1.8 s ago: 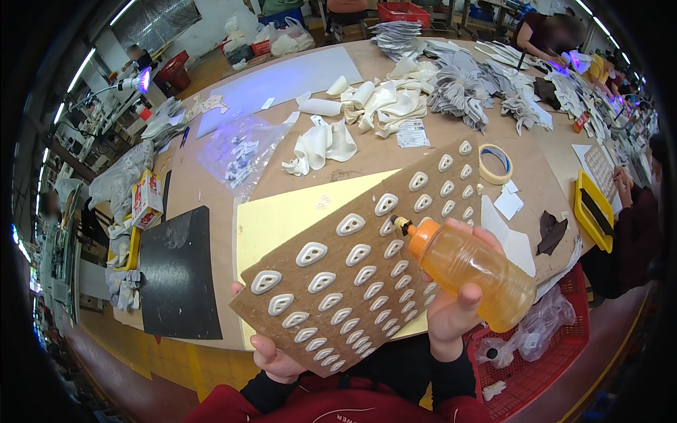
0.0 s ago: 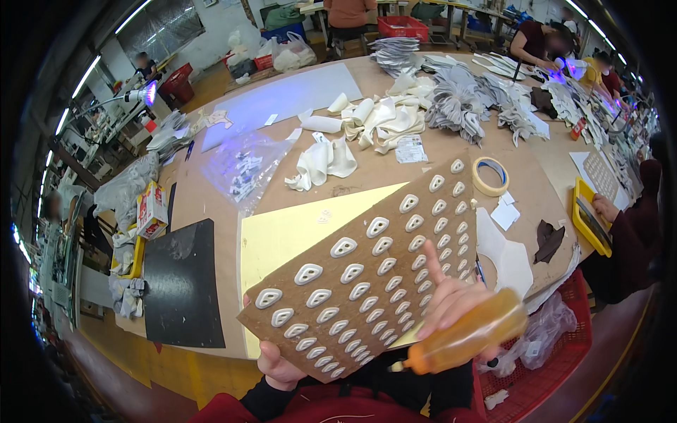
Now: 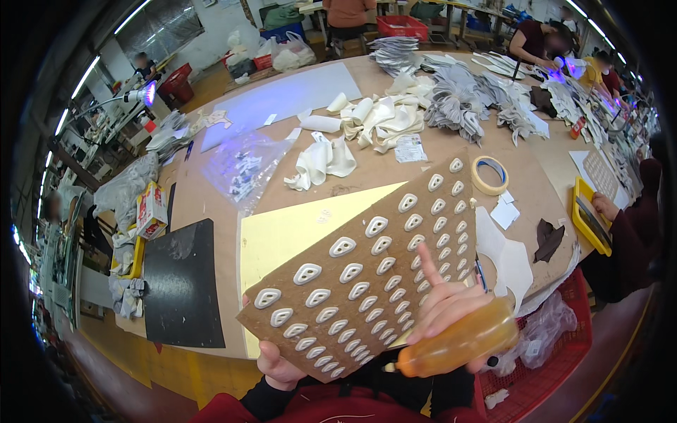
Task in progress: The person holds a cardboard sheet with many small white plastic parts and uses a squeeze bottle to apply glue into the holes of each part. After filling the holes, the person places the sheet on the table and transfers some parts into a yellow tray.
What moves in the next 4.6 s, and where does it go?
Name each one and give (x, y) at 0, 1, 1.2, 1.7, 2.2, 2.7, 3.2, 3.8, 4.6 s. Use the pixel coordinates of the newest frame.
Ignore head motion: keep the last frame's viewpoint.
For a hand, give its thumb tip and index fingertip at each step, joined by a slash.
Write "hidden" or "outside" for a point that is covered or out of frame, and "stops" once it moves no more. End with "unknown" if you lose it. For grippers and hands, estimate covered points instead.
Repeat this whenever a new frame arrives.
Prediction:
brown cardboard sheet with white plastic parts: (371, 279) (367, 275) (366, 275) (374, 276) (376, 278) hidden hidden (375, 278) (369, 258)
orange squeeze glue bottle: (459, 341) (431, 334) (428, 334) (476, 271) (469, 262) (458, 281) (463, 273) (469, 268) (489, 327)
right hand: (484, 368)/(430, 326) (430, 369)/(397, 323) (425, 367)/(396, 326) (502, 297)/(483, 231) (492, 277)/(473, 225) (465, 309)/(465, 238) (464, 304)/(473, 224) (468, 291)/(476, 225) (510, 344)/(498, 295)

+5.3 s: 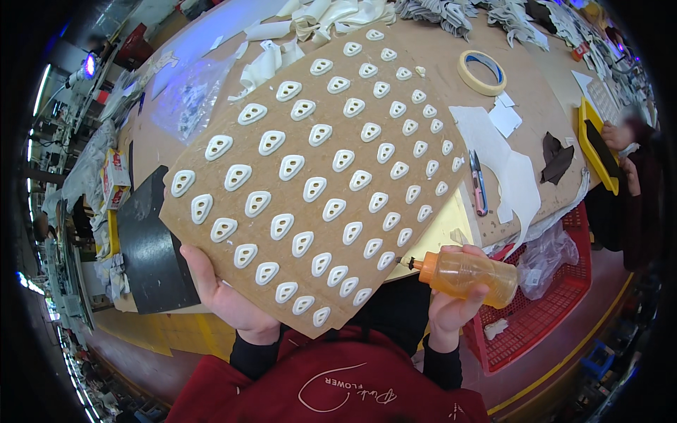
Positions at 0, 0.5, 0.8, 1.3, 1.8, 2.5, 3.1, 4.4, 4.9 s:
brown cardboard sheet with white plastic parts: (330, 178) (331, 179) (332, 179) (334, 181) (335, 181) (337, 182) hidden hidden (344, 189)
orange squeeze glue bottle: (468, 276) (458, 286) (452, 294) (456, 289) (460, 288) (462, 271) (454, 281) (453, 290) (460, 271)
right hand: (489, 288)/(467, 247) (476, 298)/(460, 254) (462, 315)/(452, 259) (443, 317)/(458, 253) (459, 306)/(462, 252) (490, 283)/(460, 238) (470, 297)/(455, 247) (458, 312)/(455, 253) (494, 287)/(459, 233)

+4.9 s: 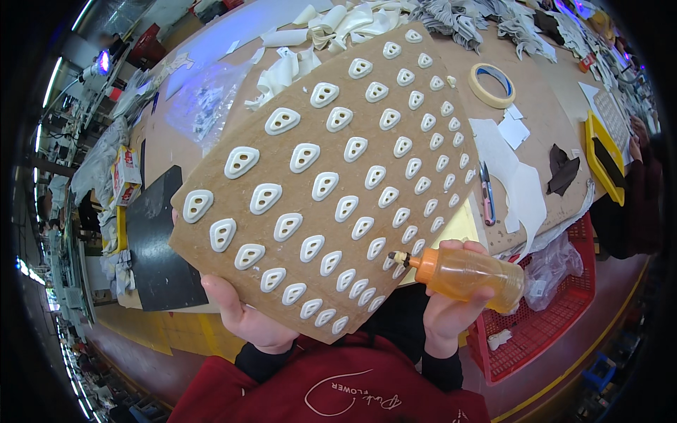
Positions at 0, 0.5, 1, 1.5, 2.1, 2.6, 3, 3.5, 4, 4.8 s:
brown cardboard sheet with white plastic parts: (361, 195) (361, 195) (366, 198) (368, 198) (370, 199) (356, 188) (350, 187) (342, 186) (358, 187) (357, 186)
orange squeeze glue bottle: (469, 277) (462, 277) (453, 300) (462, 296) (466, 291) (455, 295) (450, 287) (433, 240) (467, 256) (518, 287)
right hand: (501, 292)/(468, 241) (485, 293)/(460, 241) (468, 328)/(456, 259) (465, 328)/(467, 253) (469, 315)/(471, 251) (454, 317)/(458, 253) (460, 306)/(450, 246) (451, 240)/(437, 207) (511, 277)/(460, 207) (543, 292)/(519, 261)

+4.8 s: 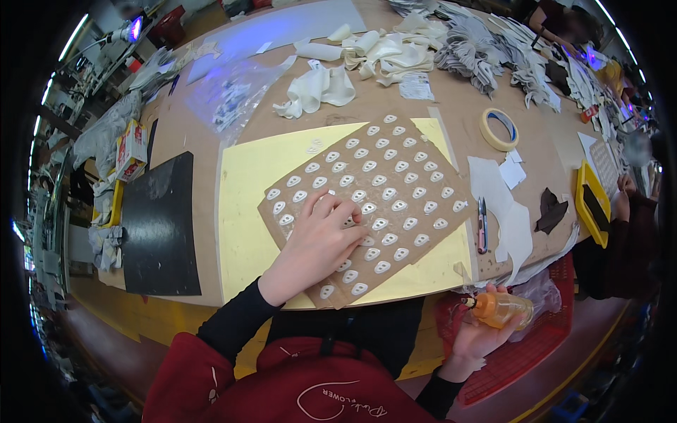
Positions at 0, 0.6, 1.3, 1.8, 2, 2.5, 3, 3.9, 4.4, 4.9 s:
brown cardboard sheet with white plastic parts: (366, 204) (366, 204) (366, 204) (366, 204) (366, 204) (366, 204) (366, 204) (360, 206) (381, 180) (377, 198)
orange squeeze glue bottle: (501, 310) (499, 310) (498, 311) (494, 310) (492, 311) (492, 310) (484, 308) (457, 303) (517, 306) (460, 256)
left hand: (357, 242)/(362, 232) (351, 227)/(355, 226) (346, 251)/(346, 246) (355, 239)/(350, 237) (345, 255)/(348, 247) (330, 269)/(355, 256) (349, 257)/(350, 249) (252, 213)/(253, 202) (257, 175)/(291, 165) (263, 233)/(299, 190)
right hand: (525, 316)/(504, 287) (520, 314)/(502, 290) (518, 316)/(500, 291) (514, 314)/(497, 291) (513, 315)/(496, 291) (513, 313)/(494, 289) (508, 311)/(489, 290) (490, 297)/(441, 276) (501, 315)/(530, 273) (479, 265)/(465, 229)

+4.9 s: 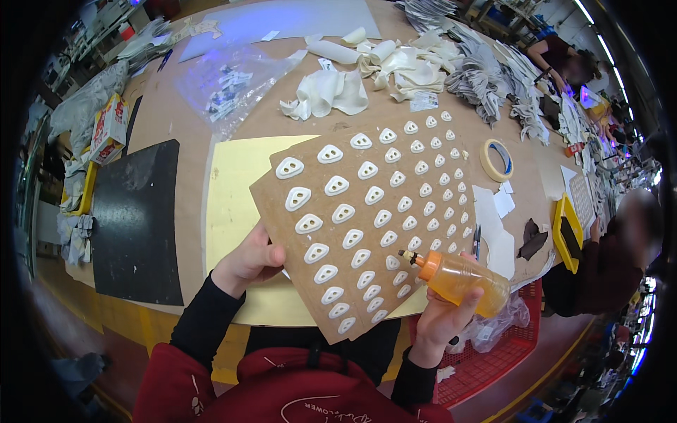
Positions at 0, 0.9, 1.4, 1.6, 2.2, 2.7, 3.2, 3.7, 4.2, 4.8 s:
orange squeeze glue bottle: (464, 281) (459, 284) (451, 296) (452, 290) (461, 278) (459, 283) (450, 284) (454, 279) (469, 278) (483, 275)
left hand: (280, 256)/(305, 202) (280, 276)/(309, 210) (281, 293)/(311, 223) (290, 290)/(312, 224) (292, 276)/(312, 214) stops
right hand: (485, 292)/(467, 256) (474, 293)/(463, 262) (458, 311)/(461, 266) (454, 307)/(463, 260) (463, 290)/(472, 250) (462, 293)/(470, 255) (450, 297)/(460, 252) (439, 292)/(466, 249) (477, 285)/(484, 251) (512, 289)/(491, 247)

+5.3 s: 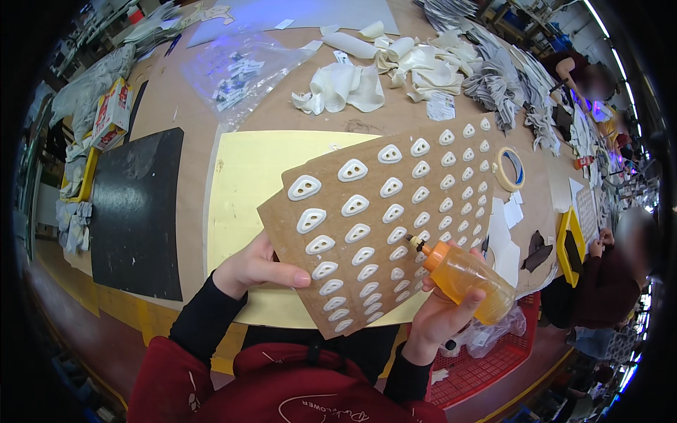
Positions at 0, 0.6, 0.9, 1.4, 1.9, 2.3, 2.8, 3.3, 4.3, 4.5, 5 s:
orange squeeze glue bottle: (470, 280) (457, 291) (454, 294) (462, 290) (464, 293) (480, 287) (471, 270) (467, 275) (468, 284) stops
left hand: (304, 283)/(322, 215) (305, 283)/(323, 216) (305, 283)/(322, 214) (307, 284)/(324, 216) (304, 286)/(322, 218) (306, 288)/(325, 222) (307, 289)/(324, 223) (307, 290)/(327, 225) (307, 294)/(329, 232) stops
right hand: (487, 294)/(476, 251) (469, 307)/(466, 258) (458, 314)/(462, 259) (456, 308)/(475, 253) (458, 308)/(473, 258) (511, 294)/(480, 258) (495, 286)/(478, 236) (483, 291)/(474, 240) (460, 304)/(482, 240) (465, 301)/(481, 242) (482, 301)/(469, 244)

